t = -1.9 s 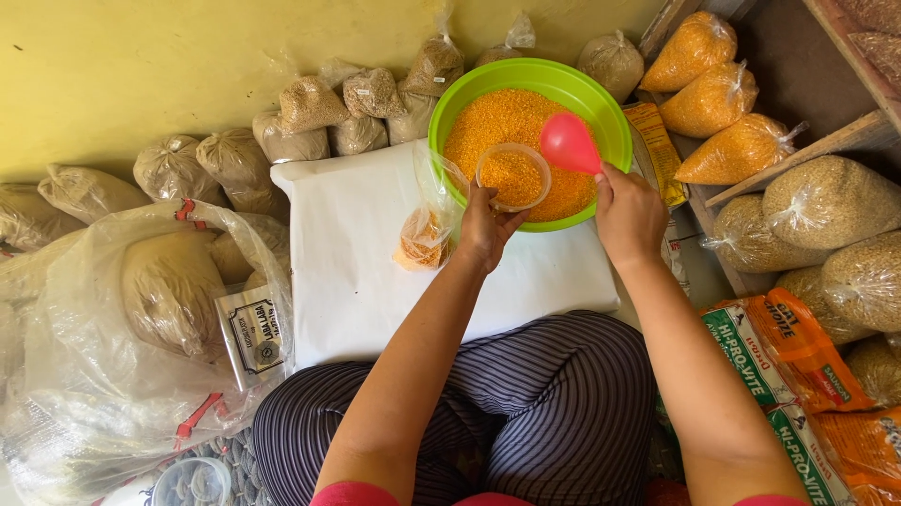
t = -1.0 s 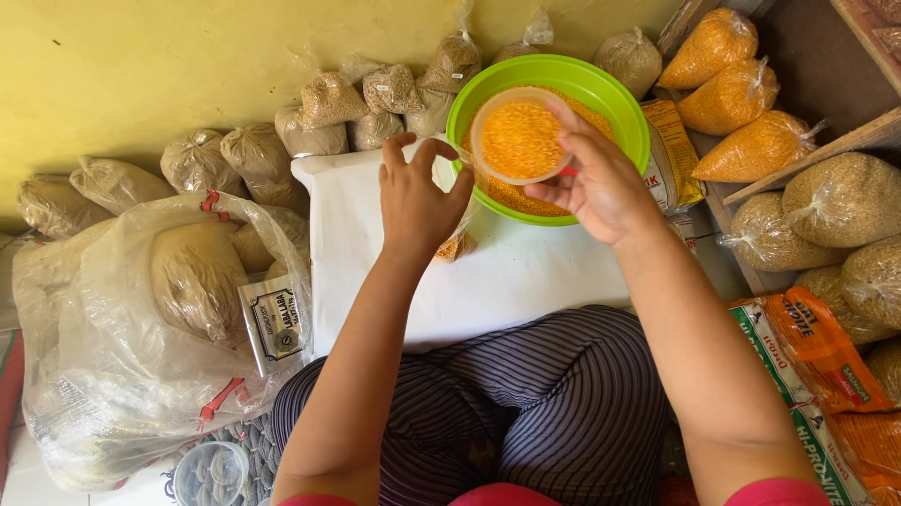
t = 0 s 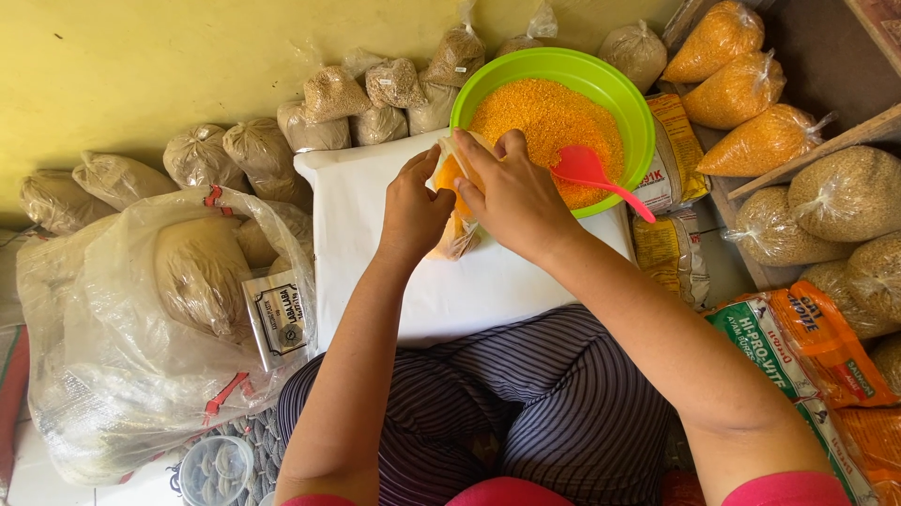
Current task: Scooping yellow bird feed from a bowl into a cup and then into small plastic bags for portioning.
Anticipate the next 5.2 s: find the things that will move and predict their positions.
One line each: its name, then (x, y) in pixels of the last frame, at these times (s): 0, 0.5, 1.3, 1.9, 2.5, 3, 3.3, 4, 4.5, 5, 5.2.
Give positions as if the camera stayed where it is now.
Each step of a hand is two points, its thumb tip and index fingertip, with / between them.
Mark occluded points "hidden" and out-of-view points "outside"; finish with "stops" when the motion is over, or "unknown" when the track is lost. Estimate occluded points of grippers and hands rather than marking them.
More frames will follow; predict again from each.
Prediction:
clear plastic cup: (462, 163) (450, 158) (560, 137) (544, 222) (534, 220) (541, 183) (538, 170) (530, 175) (530, 174) (532, 165) (531, 165)
pink plastic scoop: (584, 169) (584, 169) (584, 169) (590, 164) (562, 162) (603, 142) (558, 160) (584, 171) (594, 149) (557, 149) (565, 140)
left hand: (441, 193)/(434, 149) (433, 199)/(426, 153) (528, 170)/(474, 130) (528, 223)/(514, 207) (511, 215)/(503, 205) (517, 176)/(509, 175) (513, 165)/(505, 162) (506, 177)/(498, 165) (504, 179)/(495, 166) (509, 166)/(501, 158) (505, 168)/(498, 162)
right hand: (460, 179)/(459, 136) (449, 193)/(432, 139) (610, 147)/(596, 122) (612, 190)/(613, 188) (599, 181)/(594, 186) (646, 178)/(643, 171) (604, 195)/(600, 187) (597, 184)/(598, 204) (636, 178)/(630, 176) (599, 184)/(593, 174) (595, 184)/(594, 168)

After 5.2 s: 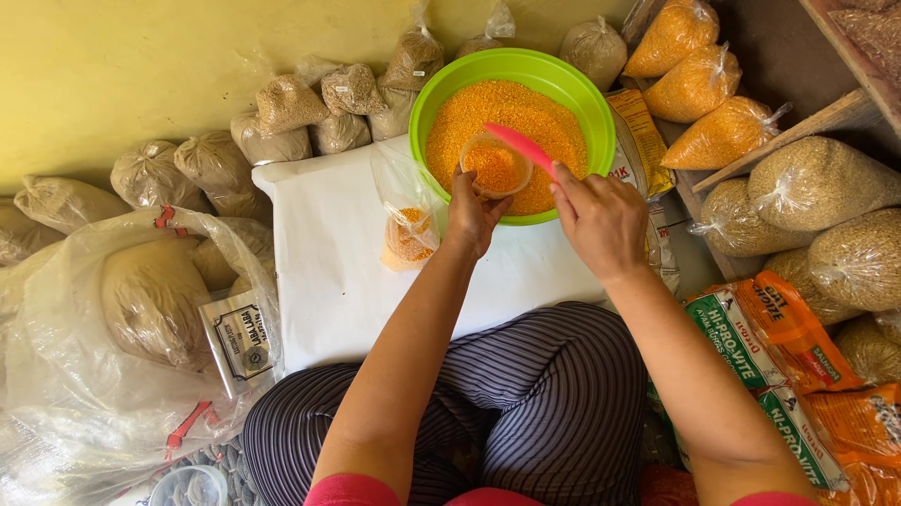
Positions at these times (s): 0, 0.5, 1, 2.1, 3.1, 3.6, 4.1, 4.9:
clear plastic cup: (496, 166) (507, 173) (506, 155) (407, 194) (507, 136) (545, 154) (504, 218) (507, 234)
pink plastic scoop: (520, 145) (548, 165) hidden (548, 165) (548, 165) (548, 165) (548, 165) (568, 145)
small clear bag of yellow feed: (408, 232) (408, 232) (408, 232) (414, 252) (411, 238) stops
left hand: (468, 171)/(462, 164) (479, 172)/(474, 164) (472, 149)/(434, 127) (391, 217)/(385, 165) (381, 221)/(374, 165) (477, 205)/(471, 188) (485, 224)/(471, 197) (486, 236)/(477, 212)
right hand: (556, 185)/(554, 169) (567, 171)/(564, 160) (555, 154)/(534, 132) (414, 197)/(412, 155) (522, 143)/(539, 106) (591, 159)/(576, 137) (577, 197)/(602, 183) (609, 163)/(597, 151)

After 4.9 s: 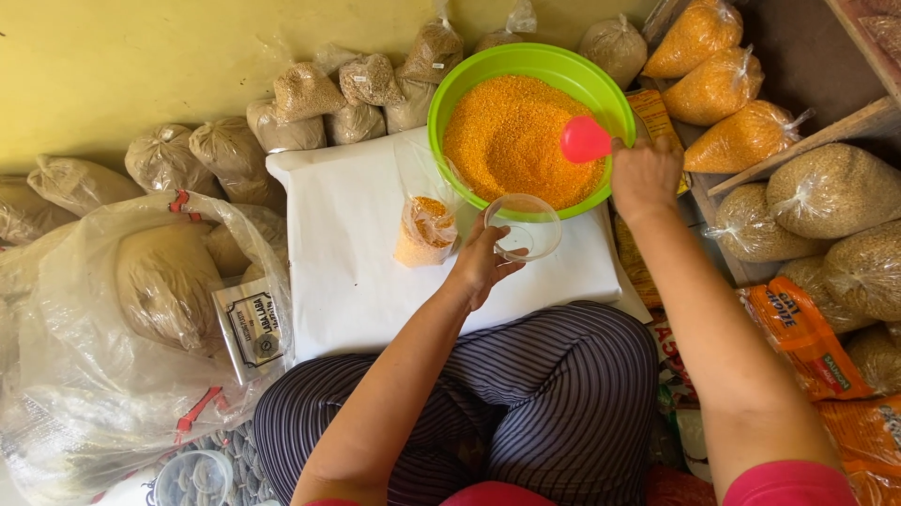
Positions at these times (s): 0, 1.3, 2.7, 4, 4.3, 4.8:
clear plastic cup: (522, 228) (532, 170) (520, 161) (543, 154) (536, 135) (456, 150)
pink plastic scoop: (587, 139) (548, 162) (581, 134) hidden (561, 172) (561, 172)
left hand: (502, 229)/(492, 205) (515, 169)/(502, 153) (503, 170)/(486, 141) (522, 161)/(502, 127) (505, 127)/(466, 101) (407, 196)/(414, 148)
right hand: (626, 160)/(615, 148) (604, 191)/(584, 176) (626, 163)/(616, 153) (584, 155)/(569, 142) (585, 141)/(569, 118) (492, 146)/(489, 120)

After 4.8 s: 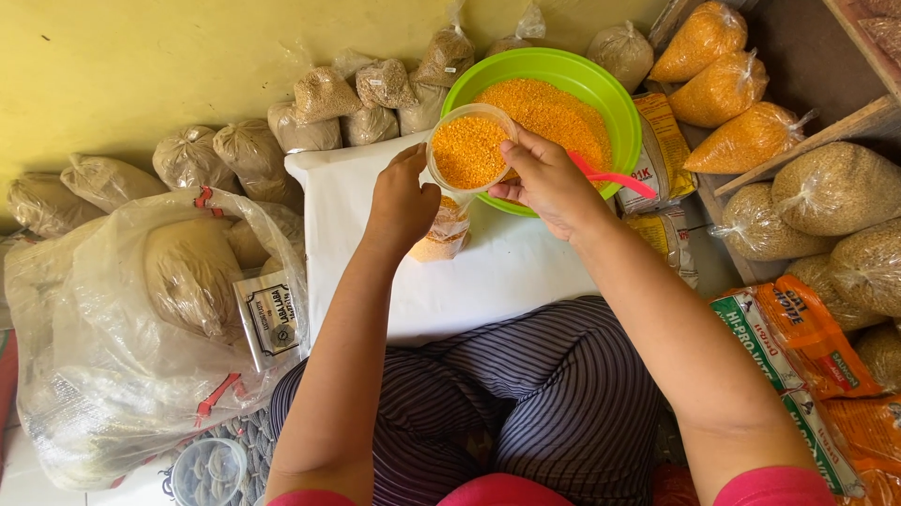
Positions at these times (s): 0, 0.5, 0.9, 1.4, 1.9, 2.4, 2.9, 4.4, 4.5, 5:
clear plastic cup: (472, 149) (455, 170) (449, 168) (520, 128) (558, 161) stops
small clear bag of yellow feed: (443, 228) (449, 236) (446, 235) (449, 222) (448, 219) (450, 221) (451, 223) (469, 249) stops
left hand: (423, 194)/(430, 148) (431, 201)/(425, 149) (432, 203)/(420, 154) (432, 208)/(420, 156) (424, 211)/(423, 155) (404, 212)/(423, 159) (426, 219)/(442, 182) (487, 230)/(478, 237) (488, 227)/(476, 241) (484, 224)/(464, 247)
right hand: (506, 146)/(503, 122) (474, 160)/(472, 125) (445, 192)/(441, 144) (534, 141)/(556, 94) (458, 174)/(489, 157) (486, 176)/(485, 189) (435, 254)/(444, 141) (465, 187)/(492, 205) (476, 176)/(479, 195) (485, 215)/(489, 165)

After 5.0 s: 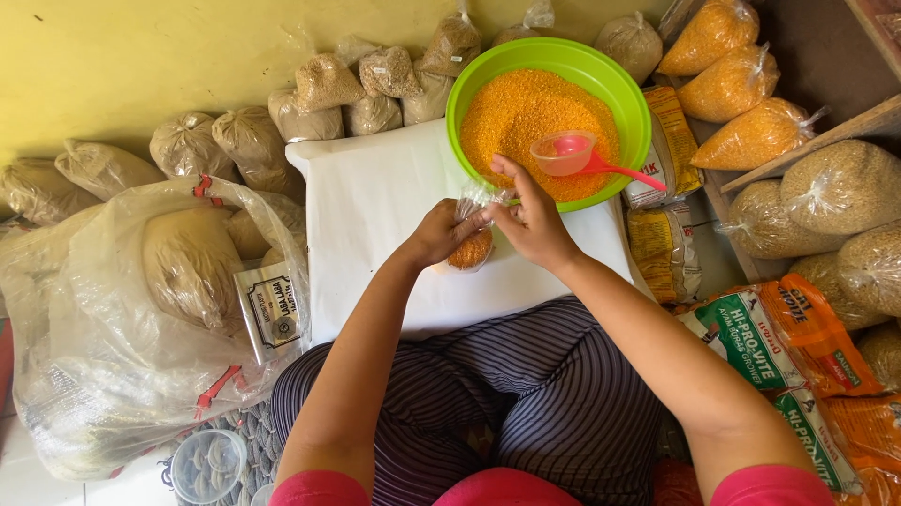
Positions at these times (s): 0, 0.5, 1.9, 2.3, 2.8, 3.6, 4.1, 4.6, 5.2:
left hand: (487, 216)/(465, 240) (454, 186)/(464, 223) (468, 203)/(461, 215) (455, 200)/(454, 222) (473, 222)/(465, 214) (466, 214)/(462, 211) (460, 222)/(459, 227) (414, 224)/(445, 196) (428, 229)/(424, 239)
right hand: (488, 207)/(491, 156) (502, 181)/(463, 173) (520, 185)/(506, 187) (497, 193)/(475, 195) (495, 209)/(483, 214) (498, 211)/(478, 213) (510, 206)/(477, 197) (496, 214)/(475, 214) (496, 222)/(481, 217)

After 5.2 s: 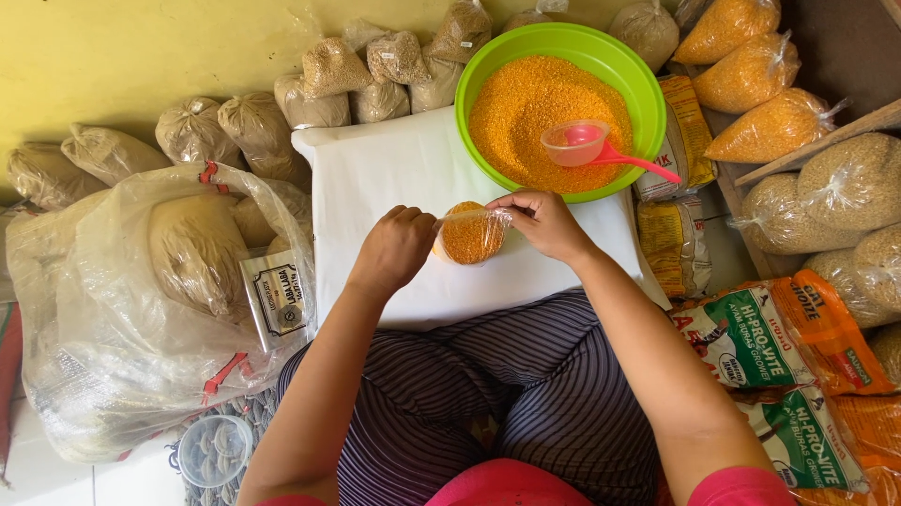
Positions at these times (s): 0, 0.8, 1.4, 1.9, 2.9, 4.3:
left hand: (434, 221)/(429, 231) (474, 221)/(484, 226) (483, 229)/(486, 224) (471, 209)/(478, 207) (472, 236)/(474, 225) (462, 222)/(460, 226)
right hand: (503, 215)/(488, 209) (508, 225)/(495, 216) (489, 210)/(460, 202) (490, 215)/(483, 211) (479, 228)/(477, 226) (482, 212)/(477, 211)

